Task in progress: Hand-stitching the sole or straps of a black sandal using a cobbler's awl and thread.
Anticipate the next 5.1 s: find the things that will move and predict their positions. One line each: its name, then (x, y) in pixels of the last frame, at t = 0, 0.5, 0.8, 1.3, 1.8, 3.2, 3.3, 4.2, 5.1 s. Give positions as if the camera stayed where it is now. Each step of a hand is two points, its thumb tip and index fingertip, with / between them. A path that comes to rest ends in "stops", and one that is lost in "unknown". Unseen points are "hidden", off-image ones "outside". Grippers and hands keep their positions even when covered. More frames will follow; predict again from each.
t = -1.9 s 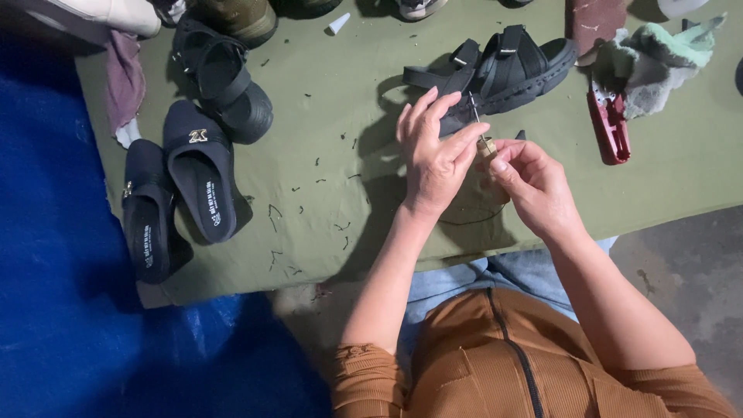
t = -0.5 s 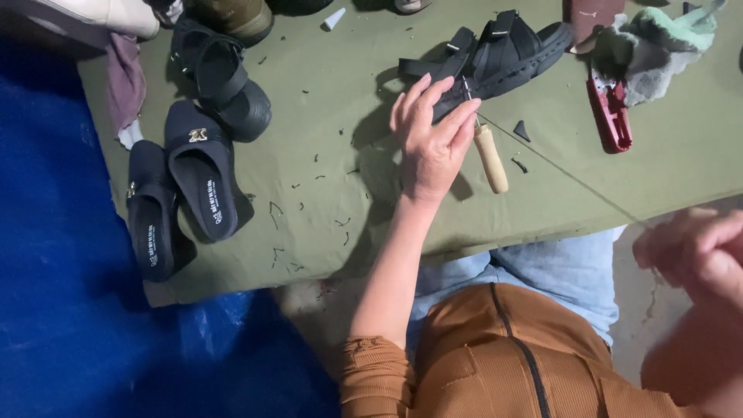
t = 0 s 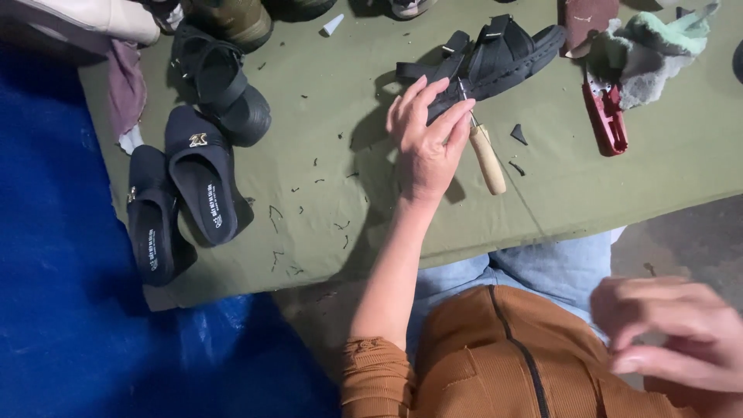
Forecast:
left hand: (462, 105)/(473, 102) (463, 107)/(470, 103) (461, 105)/(470, 102) (466, 118)/(469, 110) (412, 146)/(415, 137) (462, 109)/(446, 86) (461, 108)/(448, 86) (460, 114)/(452, 92) (460, 112)/(451, 93)
right hand: (613, 363)/(618, 364) (562, 265)/(555, 253) (508, 174)/(511, 149) (479, 143)/(472, 118) (476, 136)/(461, 123) (479, 131)/(462, 121) (479, 131)/(463, 120) (483, 142)/(470, 134) (475, 151)/(485, 128)

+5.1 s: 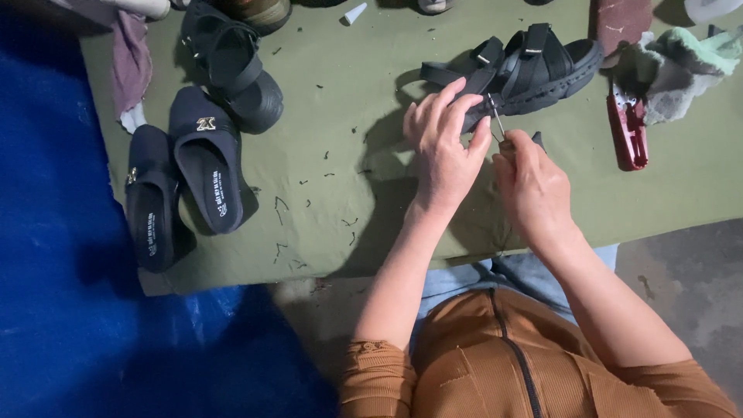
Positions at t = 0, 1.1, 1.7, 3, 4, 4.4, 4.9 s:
wooden-handled awl: (506, 144) (508, 146) (503, 145) (513, 151) (515, 157) (520, 167) (512, 144)
right hand: (496, 158)/(508, 136) (499, 159)/(509, 136) (503, 154)/(501, 139) (519, 150)/(501, 148) (521, 158)/(503, 154) (525, 155)/(502, 150) (514, 156)/(516, 140)

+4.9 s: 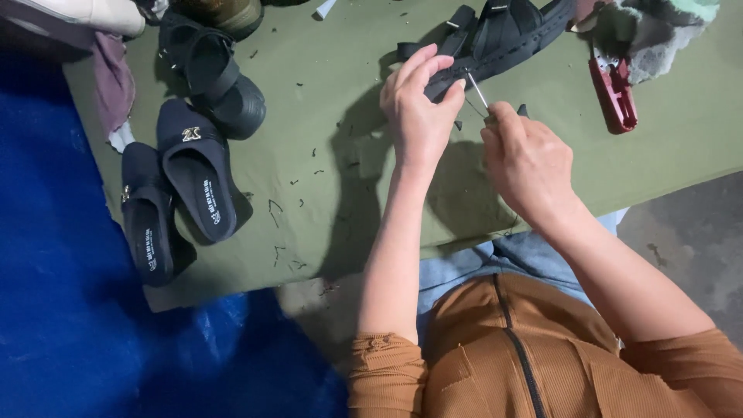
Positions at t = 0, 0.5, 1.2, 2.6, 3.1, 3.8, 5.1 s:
wooden-handled awl: (491, 117) (504, 140) (502, 114) (629, 92) (563, 126) (523, 128) (521, 130)
left hand: (454, 85)/(451, 66) (456, 81)/(452, 63) (452, 74)/(447, 55) (458, 85)/(453, 63) (467, 86)/(457, 62) (463, 82)/(461, 81) (458, 74)/(459, 63)
right hand: (494, 129)/(495, 113) (512, 127)/(490, 126) (509, 129)/(500, 102) (612, 101)/(628, 74) (557, 137)/(558, 117) (518, 140)/(519, 120) (518, 142)/(516, 122)

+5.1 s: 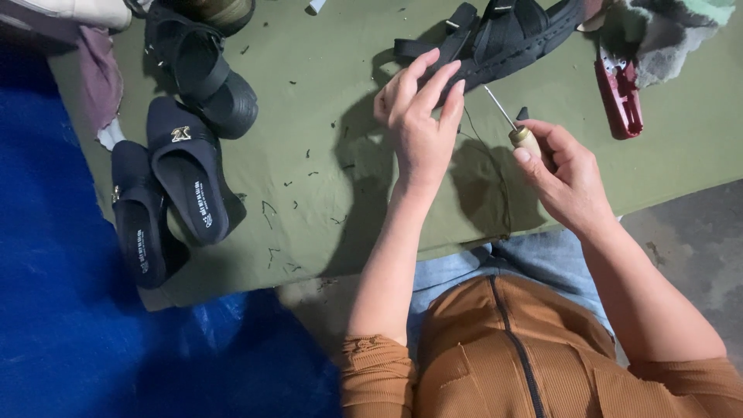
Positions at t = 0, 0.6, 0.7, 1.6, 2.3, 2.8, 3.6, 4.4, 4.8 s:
wooden-handled awl: (521, 138) (524, 141) (524, 142) (513, 133) (505, 129) (511, 138) (510, 141) (510, 136) (508, 134)
long black thread: (498, 174) (498, 174) (498, 174) (492, 168) (484, 156) (484, 156) (472, 134) (362, 74) (310, 56)
left hand: (456, 80)/(458, 68) (452, 73)/(458, 73) (453, 74)/(459, 74) (453, 74)/(454, 77) (456, 96)/(437, 79) (454, 90)/(456, 94) (448, 85)/(448, 87) (306, 57)/(305, 45) (210, 35)/(193, 21)
right hand: (518, 151)/(517, 129) (519, 155)/(517, 132) (521, 154)/(520, 133) (515, 138)/(506, 123) (505, 136)/(494, 125) (512, 145)/(500, 132) (511, 147)/(501, 134) (511, 143)/(499, 132) (510, 140)/(499, 131)

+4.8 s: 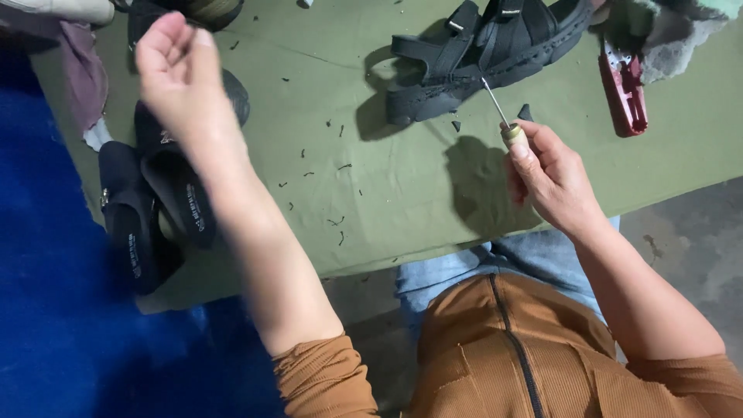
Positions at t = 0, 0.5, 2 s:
wooden-handled awl: (513, 136) (509, 131) (506, 160)
long black thread: (304, 55) (316, 82) (316, 82)
left hand: (197, 34)/(178, 20) (466, 110)/(453, 61) (460, 108)/(460, 79)
right hand: (515, 143)/(503, 132) (514, 139)/(498, 127) (512, 172)/(501, 145)

